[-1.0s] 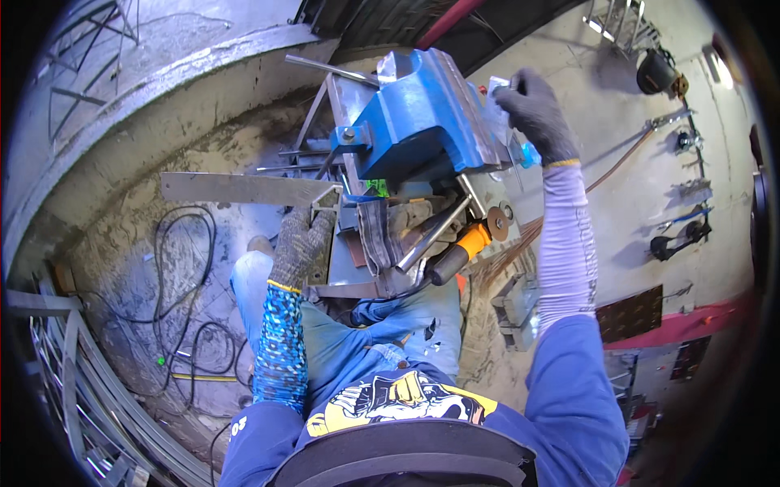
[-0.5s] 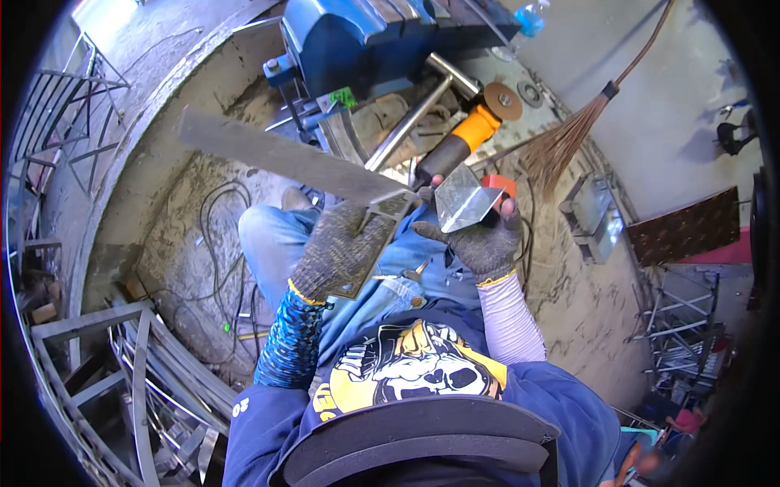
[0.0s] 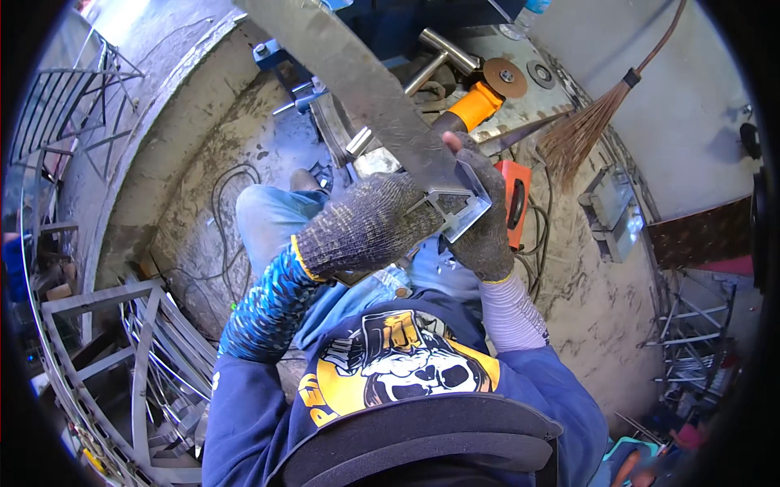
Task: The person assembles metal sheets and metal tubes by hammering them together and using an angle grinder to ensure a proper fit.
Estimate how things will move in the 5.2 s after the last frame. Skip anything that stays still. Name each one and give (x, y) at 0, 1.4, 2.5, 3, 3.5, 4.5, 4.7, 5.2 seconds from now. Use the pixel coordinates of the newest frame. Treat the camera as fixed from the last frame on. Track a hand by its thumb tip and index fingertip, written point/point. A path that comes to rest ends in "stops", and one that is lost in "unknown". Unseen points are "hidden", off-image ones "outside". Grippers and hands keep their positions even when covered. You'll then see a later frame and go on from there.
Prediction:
steel try square: (380, 110) (462, 91) (433, 91) (433, 88) (434, 85) (366, 213) (376, 208) (377, 211)
small bent sheet metal bracket: (470, 209) (478, 193) (447, 211) (450, 210) (458, 196) (550, 99) (539, 86) (537, 91)
left hand: (428, 225)/(417, 203) (418, 200)/(451, 179) (432, 170)/(465, 138) (429, 188)/(461, 147) (425, 191)/(425, 170) (412, 273)/(419, 262) (419, 275)/(417, 266) (393, 279)/(395, 267)
right hand: (425, 209)/(456, 151) (412, 180)/(503, 138) (434, 183)/(492, 149) (432, 180)/(458, 135) (436, 180)/(480, 127) (552, 94)/(543, 91) (538, 72)/(533, 78) (554, 82)/(559, 81)

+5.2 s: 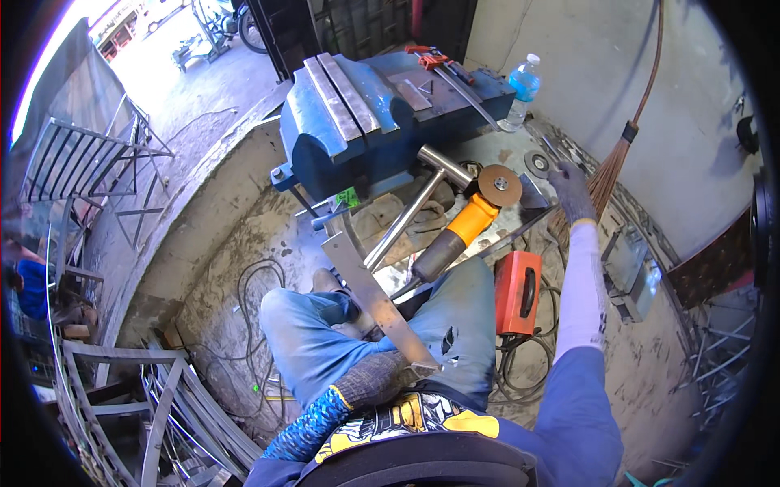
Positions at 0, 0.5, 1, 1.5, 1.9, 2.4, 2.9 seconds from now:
steel try square: (390, 317) (440, 257) (460, 210) (464, 211) (440, 226) stops
left hand: (403, 379)/(406, 368) (413, 353)/(415, 328) (407, 240)/(417, 205) (387, 233)/(382, 208) (257, 206)/(261, 205) (283, 199)/(284, 197) (286, 198)/(286, 197)
right hand: (549, 174)/(555, 169) (437, 299)/(429, 294) (464, 220)/(458, 203) (486, 227)/(489, 213) (411, 51)/(404, 45) (379, 93)/(381, 88) (403, 107)/(399, 102)

